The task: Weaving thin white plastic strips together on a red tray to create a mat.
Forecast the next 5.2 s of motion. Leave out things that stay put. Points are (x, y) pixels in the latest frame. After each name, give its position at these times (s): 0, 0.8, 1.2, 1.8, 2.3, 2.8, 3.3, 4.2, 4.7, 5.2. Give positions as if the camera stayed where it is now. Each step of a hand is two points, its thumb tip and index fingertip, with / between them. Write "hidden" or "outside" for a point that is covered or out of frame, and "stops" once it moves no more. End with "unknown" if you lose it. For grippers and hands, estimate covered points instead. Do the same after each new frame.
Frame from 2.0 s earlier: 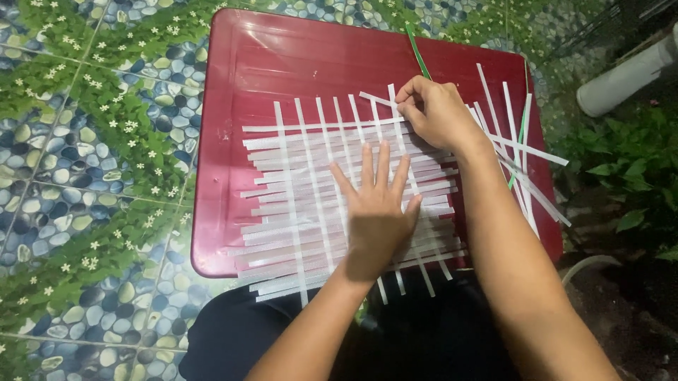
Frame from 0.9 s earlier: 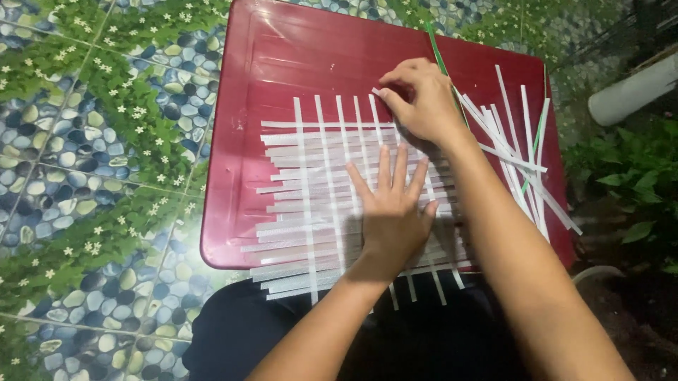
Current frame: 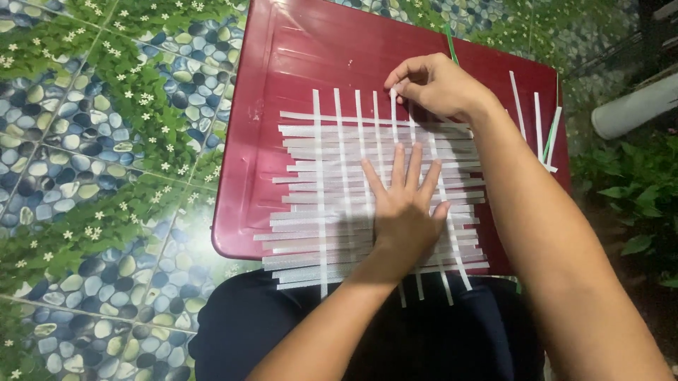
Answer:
white plastic strip: (474, 131) (473, 127) (472, 134) (470, 135) (467, 131) (470, 129) (466, 123) (464, 98) (460, 99) (457, 122)
left hand: (451, 204)/(440, 158) (452, 205)/(440, 158) (451, 202)/(440, 157) (450, 202)/(438, 161) (448, 201)/(432, 174) (449, 202)/(435, 171) (451, 202)/(438, 163) (446, 201)/(433, 169) (451, 202)/(438, 159) (450, 202)/(439, 157)
right hand: (397, 85)/(388, 91) (400, 91)/(388, 88) (409, 101)/(402, 77) (406, 109)/(399, 89) (407, 118)/(400, 97) (407, 117)/(406, 102) (403, 112)/(413, 105) (390, 119)/(386, 118) (423, 114)/(412, 101) (453, 117)/(445, 103)

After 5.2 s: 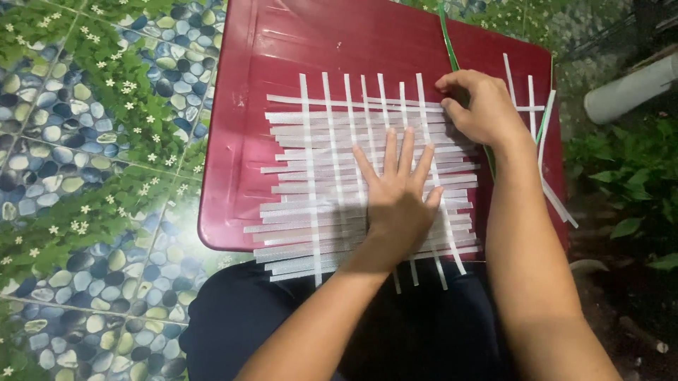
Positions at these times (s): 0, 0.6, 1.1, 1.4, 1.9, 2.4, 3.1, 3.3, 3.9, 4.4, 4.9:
white plastic strip: (450, 106) (454, 99) (454, 105) (454, 102) (458, 98) (454, 103) (459, 102) (460, 101) (452, 94) (447, 95) (442, 92)
left hand: (444, 188)/(432, 142) (444, 189)/(433, 142) (445, 188)/(432, 142) (445, 188)/(431, 142) (439, 189)/(419, 159) (442, 188)/(427, 152) (384, 116)/(359, 70) (387, 125)/(366, 88) (376, 123)/(344, 91) stops
right hand: (446, 100)/(438, 86) (433, 98)/(433, 95) (434, 100)/(434, 103) (430, 93)/(430, 88) (372, 95)/(374, 92) (383, 93)/(383, 92) (382, 94)/(381, 93) (381, 93)/(381, 92) (368, 87)/(369, 89) (362, 82)/(363, 84) (357, 86)/(357, 91)

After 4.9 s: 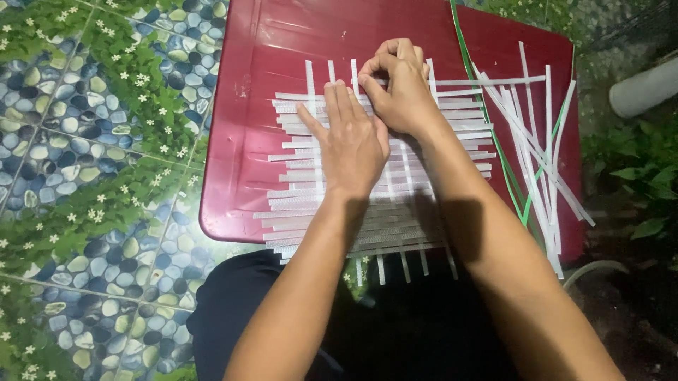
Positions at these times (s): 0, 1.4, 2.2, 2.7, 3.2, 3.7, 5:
white plastic strip: (449, 83) (440, 67) (435, 82) (433, 86) (427, 86) (427, 84) (423, 81)
right hand: (362, 76)/(362, 82) (414, 59)/(404, 44) (418, 82)/(415, 81) (416, 81)/(414, 83) (414, 79)/(407, 80) (357, 76)/(352, 59) (339, 82)/(331, 83)

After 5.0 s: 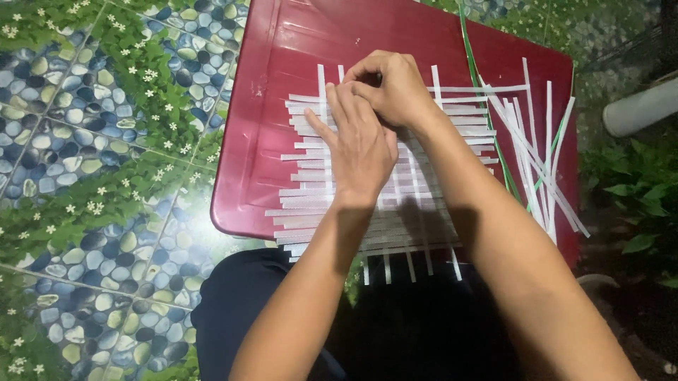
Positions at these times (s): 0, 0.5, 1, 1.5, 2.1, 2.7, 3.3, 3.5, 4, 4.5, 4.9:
white plastic strip: (434, 89) (428, 88) (429, 109) (430, 122) (429, 123) (427, 125) stops
left hand: (379, 130)/(353, 95) (378, 123)/(363, 116) (388, 145)/(372, 139) (392, 159)/(376, 150) (392, 161)/(379, 155) (389, 165)/(382, 165) (389, 165)/(382, 163) (387, 173)/(380, 165) (391, 161)/(377, 157) (395, 161)/(378, 153) (391, 167)/(380, 160)
right hand: (353, 85)/(346, 86) (329, 85)/(332, 72) (336, 107)/(323, 89) (339, 110)/(328, 102) (337, 112)/(318, 96) (339, 104)/(317, 97) (329, 120)/(314, 97) (329, 135)/(317, 102) (331, 139)/(312, 99) (329, 140)/(312, 100) (330, 138)/(319, 101)

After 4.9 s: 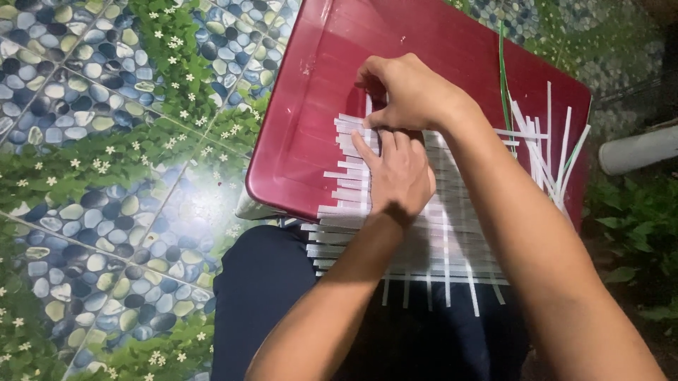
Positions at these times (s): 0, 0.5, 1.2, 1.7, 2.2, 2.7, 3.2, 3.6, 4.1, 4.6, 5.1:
white plastic strip: (463, 127) (464, 125) (465, 125) (466, 124) (459, 125) (445, 125) (444, 131) (442, 133) (446, 97) (439, 71) (425, 72)
woven white strip mat: (421, 204) (421, 204) (421, 204) (421, 204) (421, 204) (421, 204) (421, 204) (419, 205) (415, 163) (408, 140) (389, 144)
left hand: (419, 163)/(409, 155) (431, 158)/(413, 146) (429, 158)/(412, 145) (429, 158)/(414, 145) (430, 159)/(413, 146) (422, 156)/(414, 143) (422, 156)/(408, 129) (427, 154)/(407, 119) (426, 107)/(412, 74) (448, 130)/(437, 84) (438, 117)/(422, 75)
right hand: (370, 124)/(365, 87) (383, 110)/(367, 98) (397, 107)/(375, 95) (387, 116)/(378, 86) (389, 107)/(386, 99) (423, 124)/(418, 114) (456, 129)/(441, 121) (457, 139)/(439, 130) (457, 112)/(456, 95) (445, 98)/(463, 74) (447, 102)/(461, 75)

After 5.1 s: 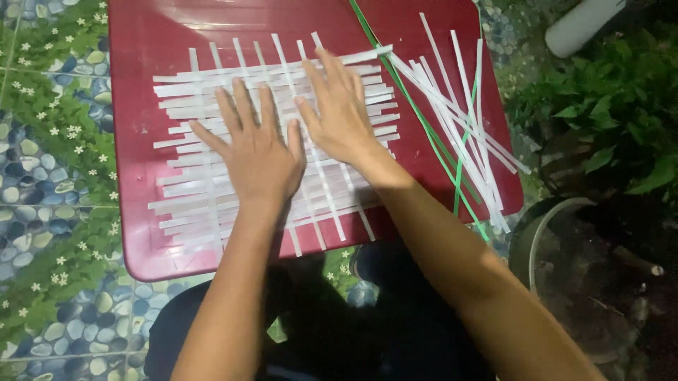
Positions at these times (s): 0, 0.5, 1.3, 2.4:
right hand: (301, 95)/(305, 61) (364, 80)/(366, 52) (358, 141)/(350, 118) (336, 151)/(332, 126)

